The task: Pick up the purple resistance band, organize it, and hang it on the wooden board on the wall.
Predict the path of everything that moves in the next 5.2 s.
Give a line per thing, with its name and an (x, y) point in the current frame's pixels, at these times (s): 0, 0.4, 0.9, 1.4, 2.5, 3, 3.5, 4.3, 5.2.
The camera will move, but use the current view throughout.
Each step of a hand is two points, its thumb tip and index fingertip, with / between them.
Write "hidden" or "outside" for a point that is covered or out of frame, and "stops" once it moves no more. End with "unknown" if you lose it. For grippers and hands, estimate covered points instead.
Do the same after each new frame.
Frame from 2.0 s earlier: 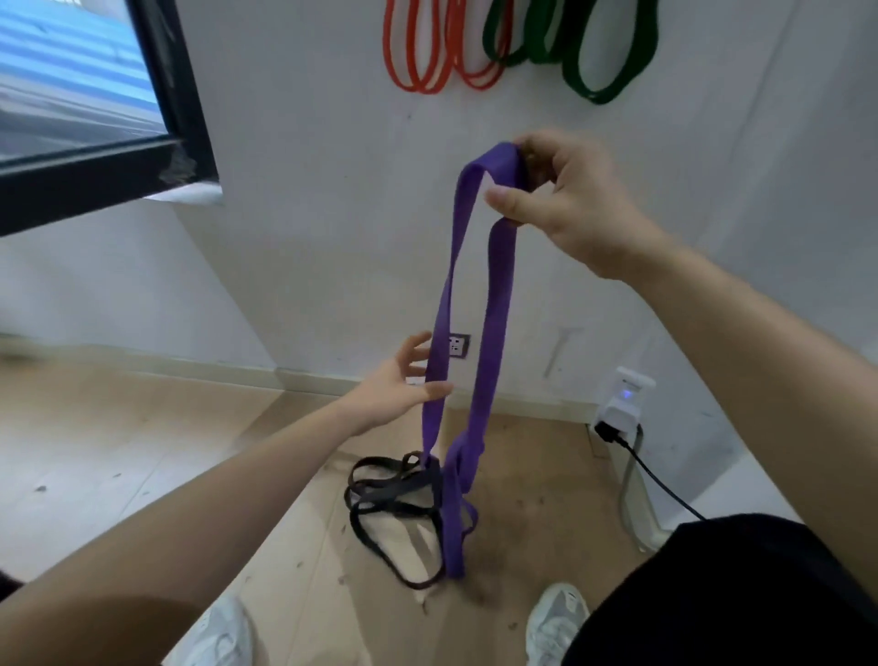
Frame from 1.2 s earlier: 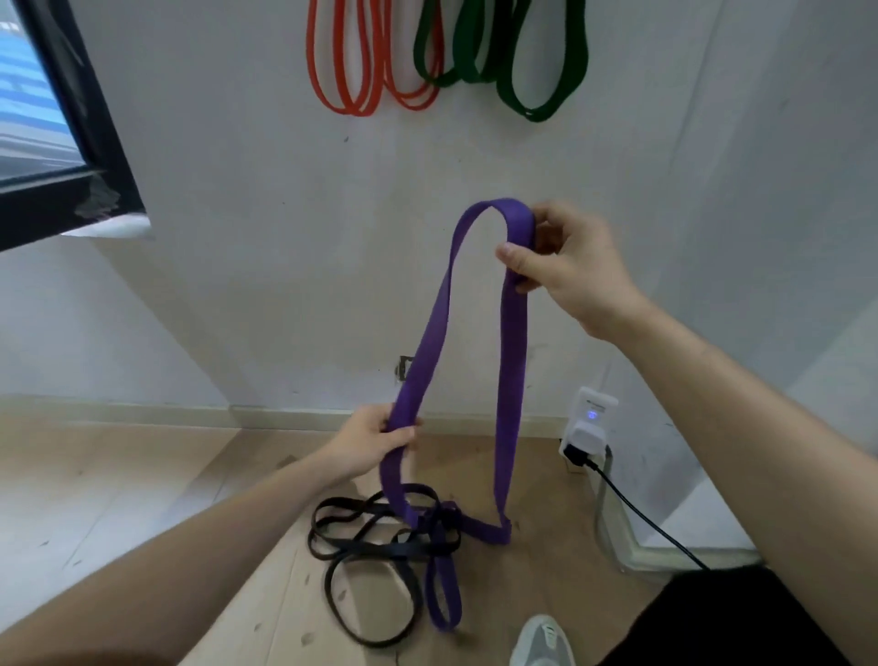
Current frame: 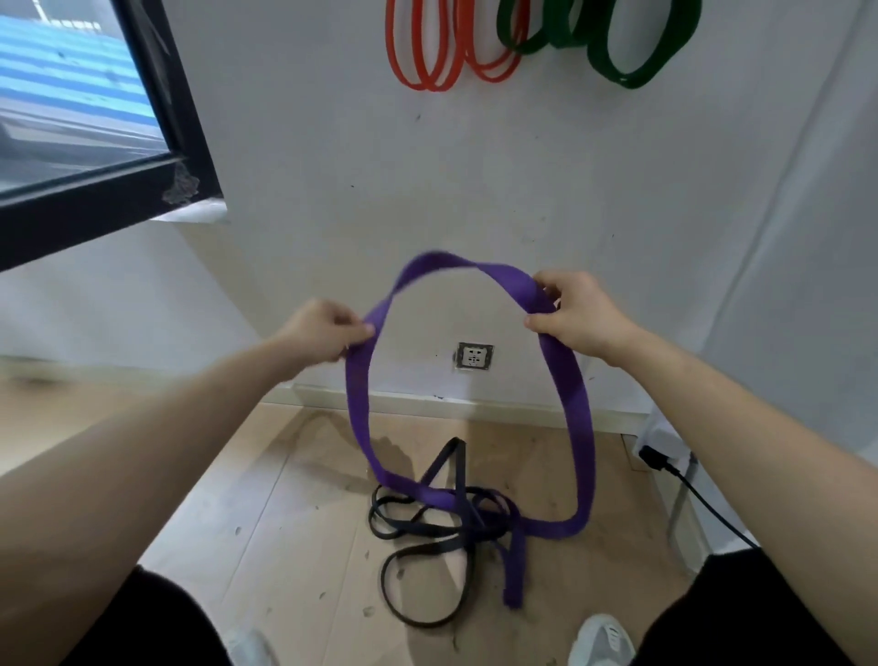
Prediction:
purple resistance band: (569, 384) (544, 391) (535, 401) (560, 402) (453, 378) (452, 380) (450, 376) (502, 381) (479, 391)
left hand: (370, 326)/(362, 340) (384, 349)/(376, 351) (365, 393)/(354, 372) (361, 288)/(356, 286) (479, 314)/(471, 300) (445, 289)/(447, 282) (333, 263)/(332, 259) (398, 328)/(383, 377) (440, 345)/(436, 322)
right hand: (531, 321)/(532, 315) (531, 321)/(534, 314) (537, 318)/(537, 306) (525, 328)/(529, 323) (479, 263)/(473, 259) (466, 328)/(462, 296) (436, 360)/(441, 348) (485, 282)/(474, 264) (456, 356)/(450, 332)

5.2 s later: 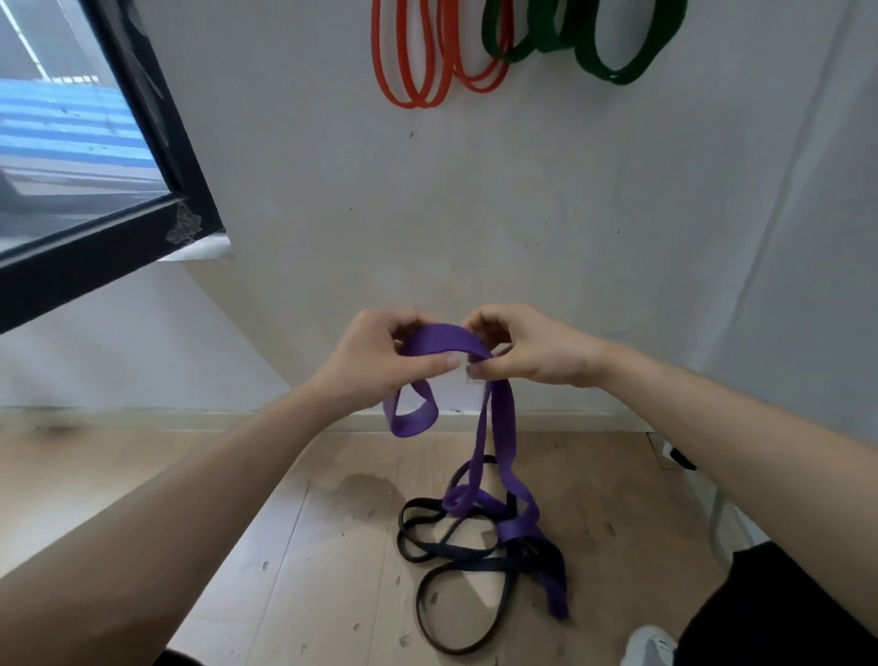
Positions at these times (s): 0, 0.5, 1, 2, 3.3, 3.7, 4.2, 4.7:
purple resistance band: (499, 405) (485, 387) (486, 345) (491, 384) (498, 382) (441, 377) (404, 384) (413, 440)
left hand: (454, 362)/(449, 339) (374, 293)/(377, 291) (364, 358)/(367, 350) (442, 329)/(445, 318) (467, 313)/(466, 290) (395, 276)/(395, 258) (345, 286)/(341, 271) (372, 396)/(376, 374)
right hand: (472, 371)/(464, 347) (463, 409)/(468, 396) (504, 345)/(500, 354) (471, 371)/(457, 339) (472, 368)/(461, 318) (453, 462)/(441, 396) (466, 478)/(465, 447) (529, 576)/(515, 513)

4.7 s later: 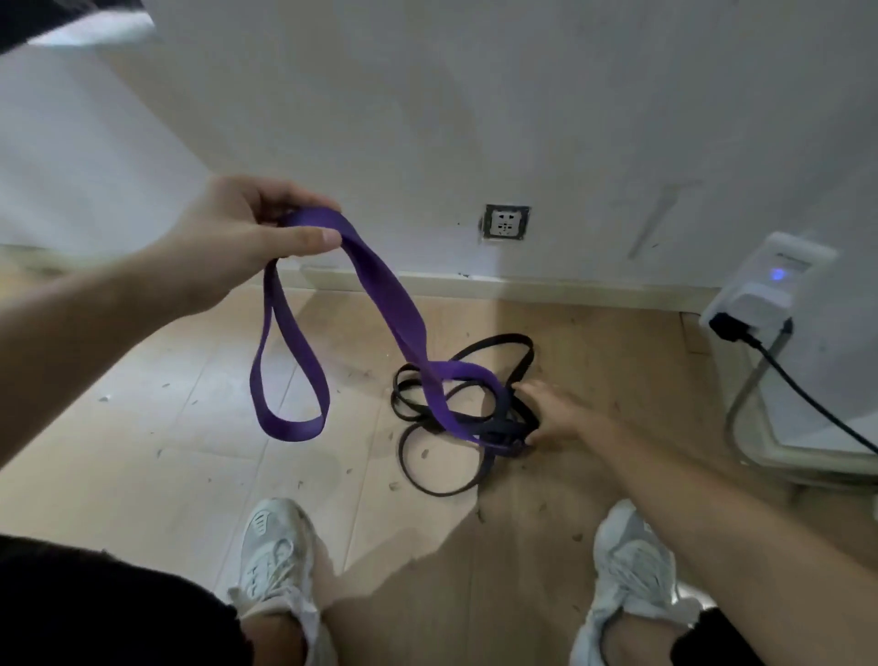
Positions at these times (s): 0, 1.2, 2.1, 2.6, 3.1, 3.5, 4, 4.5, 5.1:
purple resistance band: (391, 302) (377, 394) (362, 386) (387, 368) (457, 186) outside (462, 103) (430, 56) (447, 153)
black resistance band: (462, 412) (482, 374) (516, 418) stops
left hand: (334, 241)/(340, 211) (336, 367)/(346, 350) (323, 339)/(330, 317) (352, 276)/(356, 245) (297, 136)/(303, 99) (377, 148)/(372, 96) (456, 112)/(447, 95) (366, 34)/(369, 43) (465, 171)/(456, 147)
right hand: (523, 448)/(517, 388) (519, 350)/(524, 347) (559, 371)/(562, 370) (362, 339)/(368, 301) (441, 238)/(454, 219) (452, 54)/(461, 24) (454, 196)/(455, 161) (458, 162)/(459, 162) (447, 215)/(440, 149)

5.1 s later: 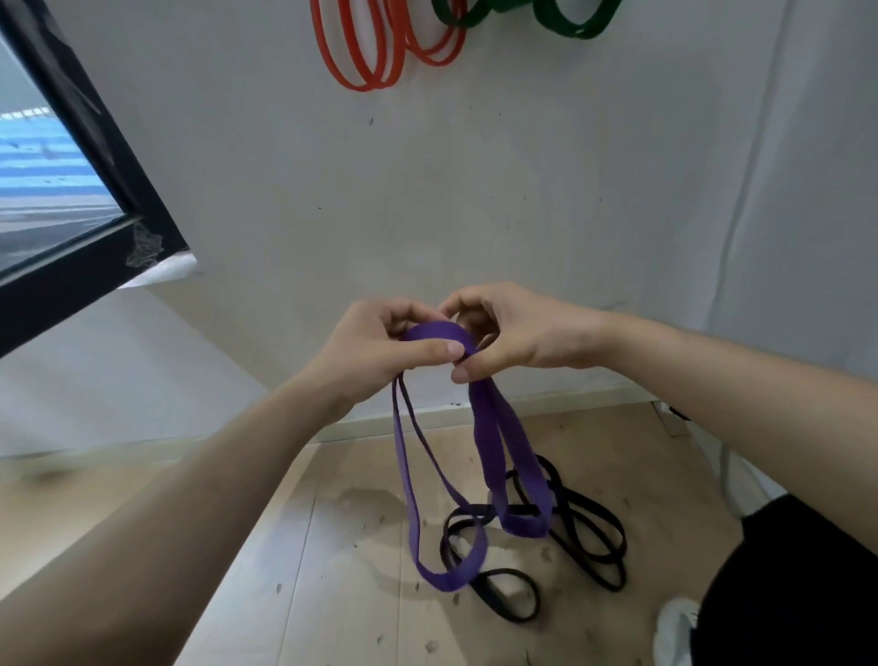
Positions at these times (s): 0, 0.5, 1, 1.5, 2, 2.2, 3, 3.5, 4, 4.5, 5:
purple resistance band: (446, 336) (436, 286) (449, 316) (439, 296) (424, 295) (428, 316) (403, 409) (415, 437) (383, 436) (352, 433) (310, 442)
left hand: (462, 349)/(450, 331) (397, 280)/(399, 283) (456, 363)/(448, 337) (447, 306)/(445, 307) (389, 311)/(395, 312) (396, 350)/(403, 344) (460, 328)/(456, 317) (441, 324)/(422, 299) (418, 301)/(407, 283) (378, 277)/(357, 256) (313, 291)/(303, 283)
right hand: (453, 376)/(438, 332) (466, 364)/(470, 358) (473, 334)/(466, 318) (474, 407)/(469, 396) (490, 330)/(485, 324) (495, 325)/(483, 303) (476, 349)/(459, 330) (464, 362)/(460, 365) (487, 397)/(468, 383) (469, 420)/(439, 365) (513, 389)/(497, 379)

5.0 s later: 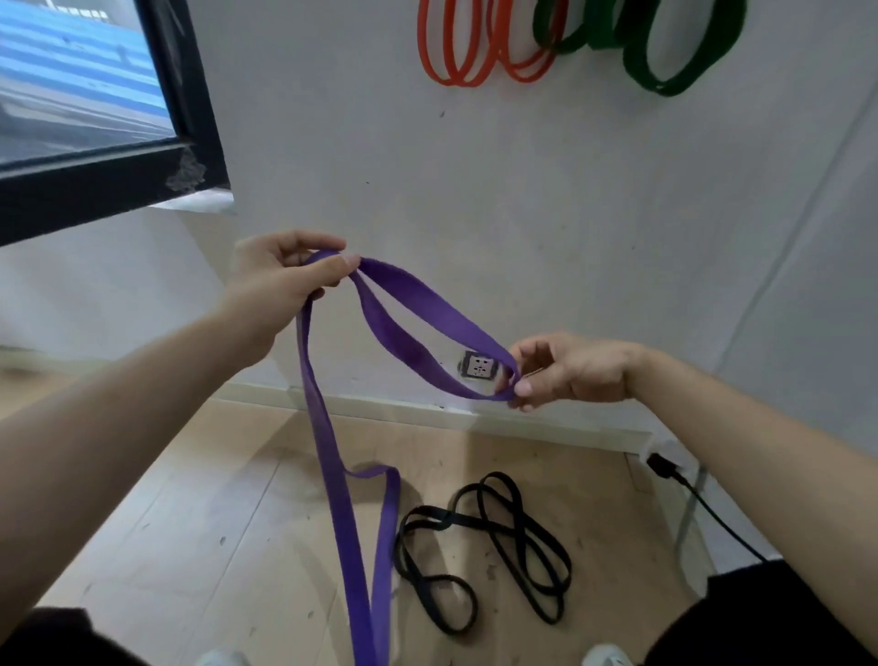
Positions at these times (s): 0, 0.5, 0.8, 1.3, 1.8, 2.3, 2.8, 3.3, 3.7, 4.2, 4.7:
purple resistance band: (316, 398) (337, 386) (338, 393) (360, 425) (402, 425) (463, 330) (476, 281) (509, 247) (475, 348) (459, 374) (456, 392)
left hand: (359, 256)/(349, 246) (387, 295)/(378, 280) (383, 290)/(375, 280) (421, 305)/(414, 280) (458, 345)/(454, 287) (466, 358)/(465, 333) (479, 308)/(475, 296) (509, 263)/(508, 248) (473, 306)/(476, 275) (461, 306)/(465, 268) (474, 318)/(461, 266)
right hand: (517, 399)/(502, 386) (564, 309)/(575, 300) (556, 317)/(554, 303) (485, 348)/(479, 306) (455, 326)/(449, 309) (543, 180)/(546, 172) (631, 204)/(623, 217) (531, 365)/(521, 349) (486, 288)/(482, 259) (495, 304)/(496, 286) (501, 313)/(475, 270)

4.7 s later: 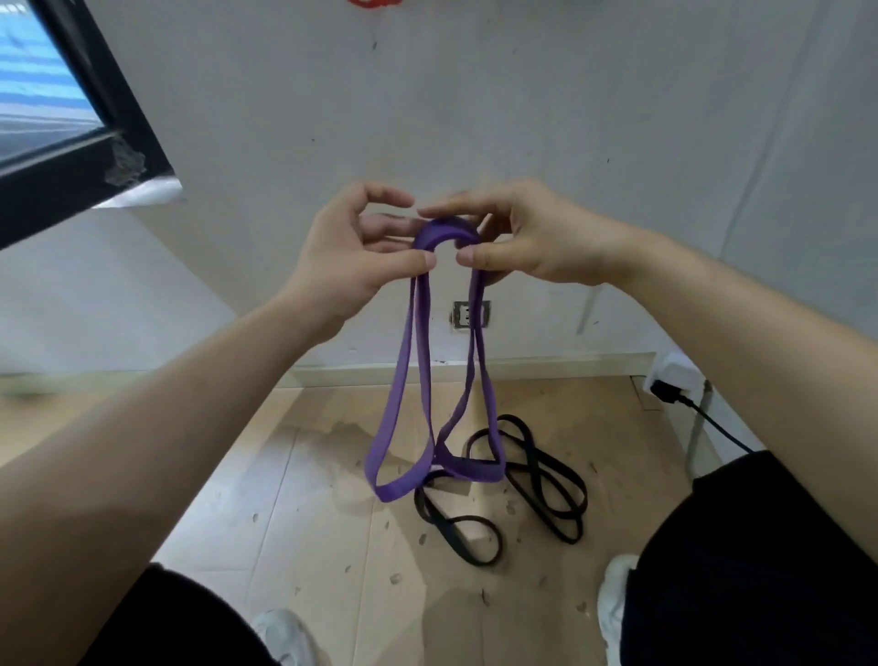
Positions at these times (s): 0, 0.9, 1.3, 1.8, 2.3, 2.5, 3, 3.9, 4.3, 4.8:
purple resistance band: (425, 343) (461, 279) (458, 258) (444, 306) (456, 308) (468, 246) (500, 191) (458, 148) outside outside
left hand: (431, 263)/(409, 210) (497, 316)/(480, 287) (474, 286)/(464, 264) (470, 294)/(466, 267) (466, 298)/(454, 263) (474, 321)/(468, 304) (432, 220)/(408, 203) (441, 164)/(410, 98) outside outside
right hand: (458, 254)/(424, 212) (546, 113)/(535, 87) (634, 155)/(627, 124) (487, 295)/(476, 257) (475, 277)/(470, 259) (496, 211)/(495, 195) (565, 207)/(569, 187) (475, 130)/(491, 81) outside outside

